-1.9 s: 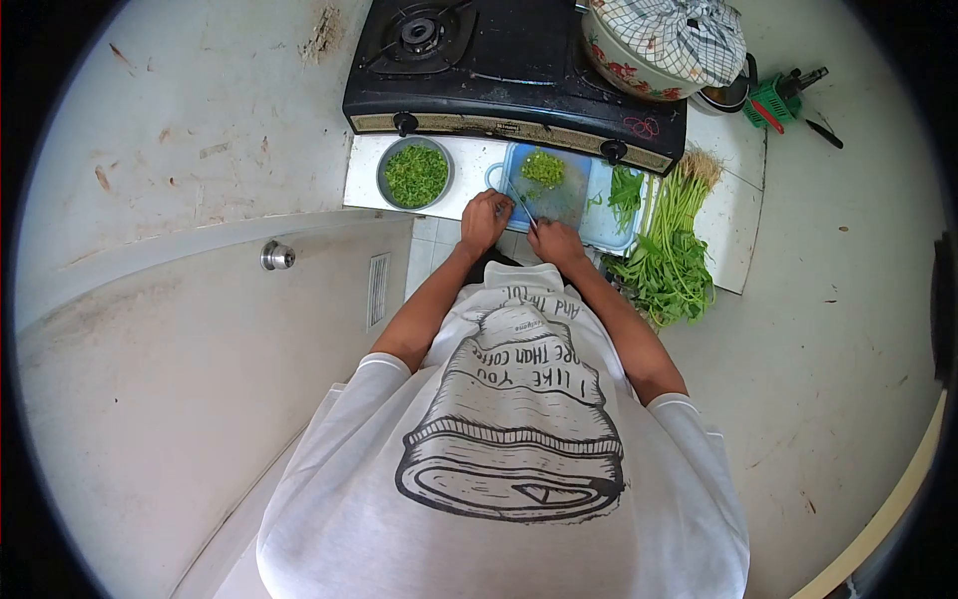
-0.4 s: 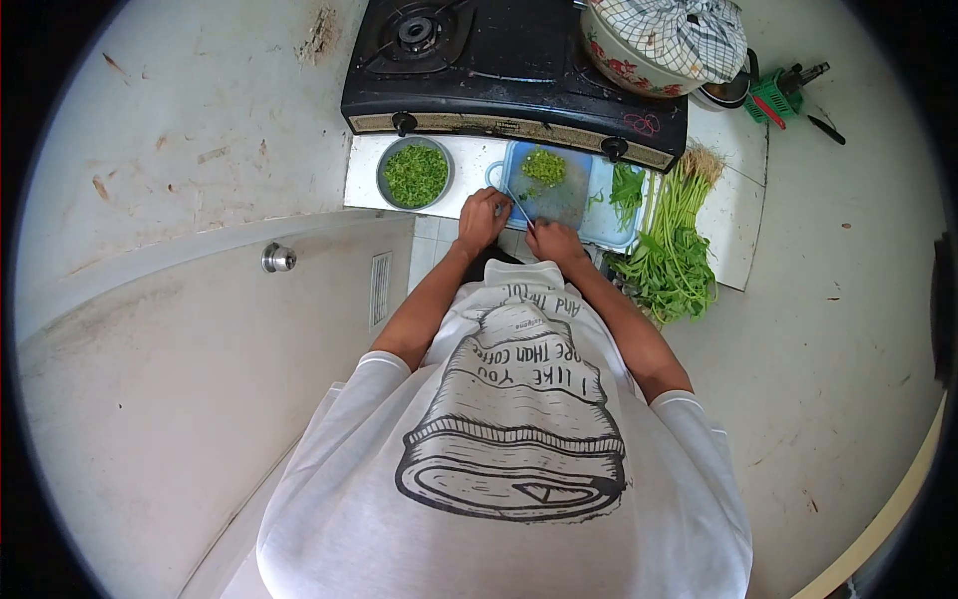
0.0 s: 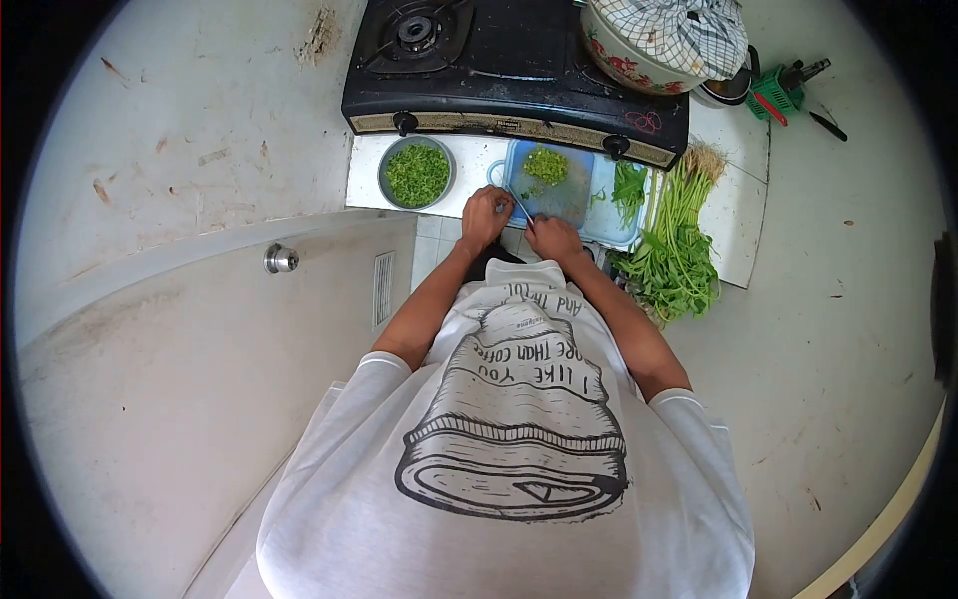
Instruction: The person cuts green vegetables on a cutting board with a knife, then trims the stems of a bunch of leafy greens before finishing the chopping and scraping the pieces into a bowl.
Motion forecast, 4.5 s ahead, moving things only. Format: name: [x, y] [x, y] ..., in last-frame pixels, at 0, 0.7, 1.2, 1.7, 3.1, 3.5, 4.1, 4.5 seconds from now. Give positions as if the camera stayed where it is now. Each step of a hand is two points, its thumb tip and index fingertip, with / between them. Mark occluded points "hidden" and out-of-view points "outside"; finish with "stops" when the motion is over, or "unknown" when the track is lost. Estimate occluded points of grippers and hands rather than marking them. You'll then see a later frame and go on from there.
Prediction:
kitchen knife with red handle: [525, 213] [525, 212] [526, 214] [525, 213] [526, 214] [527, 213] [529, 214] [548, 192]
right hand: [529, 229]/[540, 229] [529, 229]/[542, 228] [531, 233]/[543, 232] [531, 232]/[543, 230] [531, 233]/[543, 231] [531, 230]/[543, 230] [538, 234]/[551, 230] [557, 210]/[571, 208]

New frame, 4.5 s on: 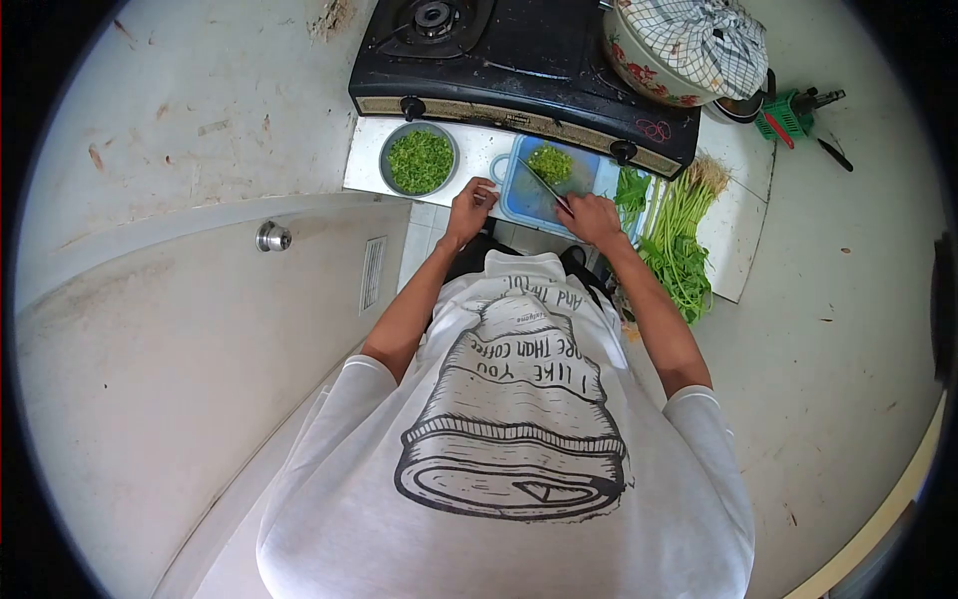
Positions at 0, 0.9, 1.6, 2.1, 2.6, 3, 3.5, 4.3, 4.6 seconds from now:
kitchen knife with red handle: [551, 190] [546, 181] [600, 255] [619, 288] [628, 300] [633, 293] [637, 279] [720, 207] [691, 175]
leafy green sprig: hidden hidden hidden [647, 191] [642, 218] [642, 217] [656, 210] [652, 223] [646, 220]
left hand: [496, 196]/[495, 186] [527, 191]/[550, 174] [582, 200]/[594, 195] [631, 218]/[641, 224] [634, 206]/[646, 211] [644, 206]/[649, 203] [665, 189]/[667, 188] [661, 212]/[661, 205] [646, 216]/[646, 211]
right hand: [558, 209]/[573, 208] [554, 207]/[568, 207] [589, 275]/[595, 289] [608, 299]/[607, 313] [619, 307]/[614, 320] [623, 301]/[620, 313] [629, 292]/[625, 302] [693, 224]/[686, 219] [668, 206]/[663, 199]

